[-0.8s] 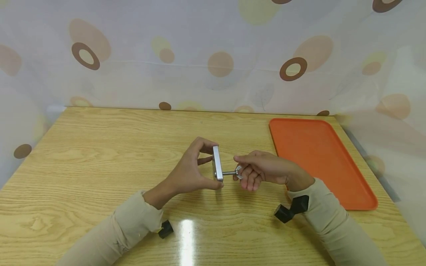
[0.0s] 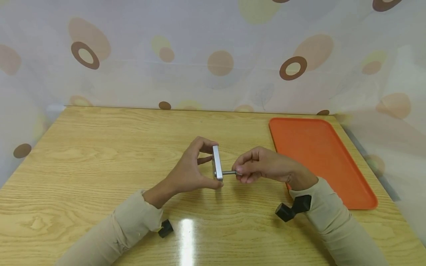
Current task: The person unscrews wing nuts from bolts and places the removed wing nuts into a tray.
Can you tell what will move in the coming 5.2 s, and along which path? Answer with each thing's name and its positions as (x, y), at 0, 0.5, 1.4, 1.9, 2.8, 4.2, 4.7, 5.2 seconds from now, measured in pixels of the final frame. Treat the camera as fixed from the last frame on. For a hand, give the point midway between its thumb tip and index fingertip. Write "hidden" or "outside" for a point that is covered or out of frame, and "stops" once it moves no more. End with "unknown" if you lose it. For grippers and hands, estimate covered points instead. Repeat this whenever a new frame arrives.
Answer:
small metal wing nut: (238, 172) (238, 172) (238, 170) (238, 171) (239, 171) (295, 165) (318, 169) (314, 169)
right hand: (240, 171) (237, 165) (239, 171) (237, 161) (238, 167) (293, 165) (316, 169) (316, 170)

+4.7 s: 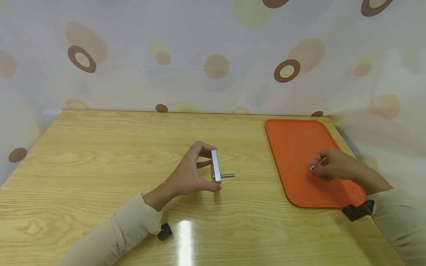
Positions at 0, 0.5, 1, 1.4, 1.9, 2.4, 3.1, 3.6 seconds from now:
left hand: (224, 166) (224, 166) (223, 165) (221, 162) (220, 159) (219, 160) (212, 167) (209, 170)
right hand: (311, 169) (311, 170) (311, 194) (317, 205) stops

